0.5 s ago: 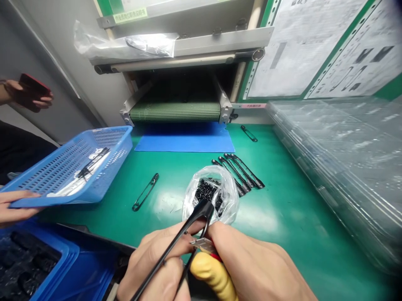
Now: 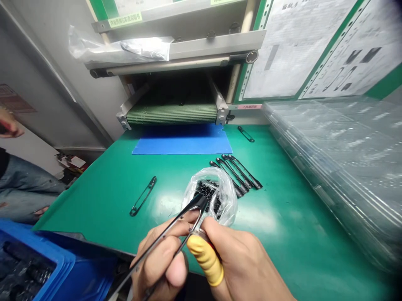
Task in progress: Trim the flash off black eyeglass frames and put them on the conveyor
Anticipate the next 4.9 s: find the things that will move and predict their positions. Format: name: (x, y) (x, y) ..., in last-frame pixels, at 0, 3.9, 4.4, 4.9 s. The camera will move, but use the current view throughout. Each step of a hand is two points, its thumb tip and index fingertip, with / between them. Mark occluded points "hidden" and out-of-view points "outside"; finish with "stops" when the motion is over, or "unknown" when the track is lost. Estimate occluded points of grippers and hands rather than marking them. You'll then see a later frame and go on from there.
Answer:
black eyeglass frame: (170, 242) hidden hidden (116, 257)
red utility knife: (206, 237) (193, 257) (186, 275) (201, 260)
right hand: (202, 242)/(206, 251) (168, 267)/(205, 277) (150, 295)/(197, 284) (167, 271)/(175, 255)

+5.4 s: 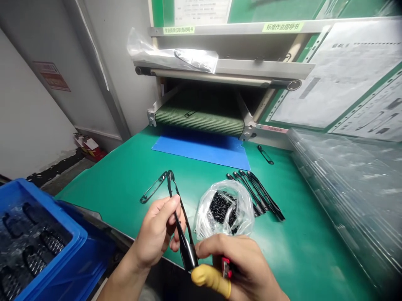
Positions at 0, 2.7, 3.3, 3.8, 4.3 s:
black eyeglass frame: (180, 222) hidden (272, 189) (270, 195) (270, 195)
red utility knife: (226, 268) (261, 231) (275, 204) (299, 203) (256, 205)
black eyeglass frame: (192, 111) (192, 111) (196, 112) (159, 156) (221, 221)
right hand: (195, 284)/(198, 267) (247, 227)/(244, 231) (278, 210)/(278, 212) (294, 203)/(288, 199) (238, 179)/(234, 186)

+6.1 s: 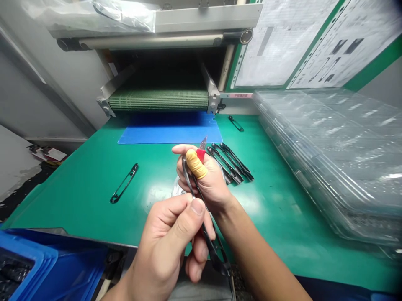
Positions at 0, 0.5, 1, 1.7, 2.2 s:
left hand: (211, 199)/(210, 239) (205, 200)/(211, 241) (204, 202)/(215, 243) (197, 195)/(209, 234) (199, 195)/(209, 234)
right hand: (187, 149)/(175, 152) (189, 151)/(177, 151) (191, 153)/(179, 151) (188, 151)/(182, 152) (191, 151)/(184, 153)

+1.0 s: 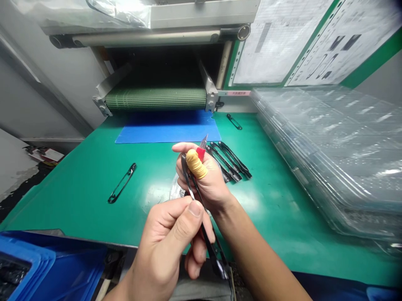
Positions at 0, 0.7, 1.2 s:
left hand: (200, 201)/(211, 243) (193, 194)/(205, 234) (195, 194)/(205, 234)

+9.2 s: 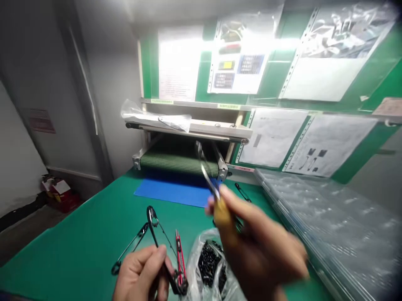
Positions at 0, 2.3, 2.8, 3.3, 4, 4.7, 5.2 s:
black eyeglass frame: hidden outside outside outside outside (222, 281) (222, 241)

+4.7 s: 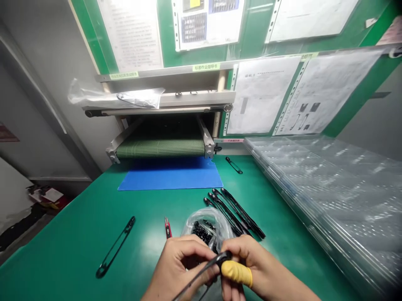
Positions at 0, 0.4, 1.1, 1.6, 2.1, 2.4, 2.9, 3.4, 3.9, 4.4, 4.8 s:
red utility knife: (168, 229) (168, 229) (168, 229) (168, 229) (168, 229) (168, 229) (170, 264) (154, 262) outside outside outside
black eyeglass frame: (204, 274) (205, 227) outside outside outside outside (93, 286) (124, 287) (100, 292) outside outside
left hand: (220, 268)/(221, 268) (193, 227)/(188, 215) (199, 299)/outside (223, 280)/(223, 279) (174, 249)/(192, 271) (137, 282)/outside (92, 297)/(101, 280) outside/(130, 271) (104, 298)/(91, 282) (109, 300)/outside outside
right hand: (219, 268)/(223, 280) (224, 237)/(221, 252) outside (214, 275)/(228, 285) (208, 251)/(217, 260) (143, 252)/(146, 244) (155, 230)/(159, 224) (148, 230)/(153, 226) (119, 296)/(137, 291) outside outside

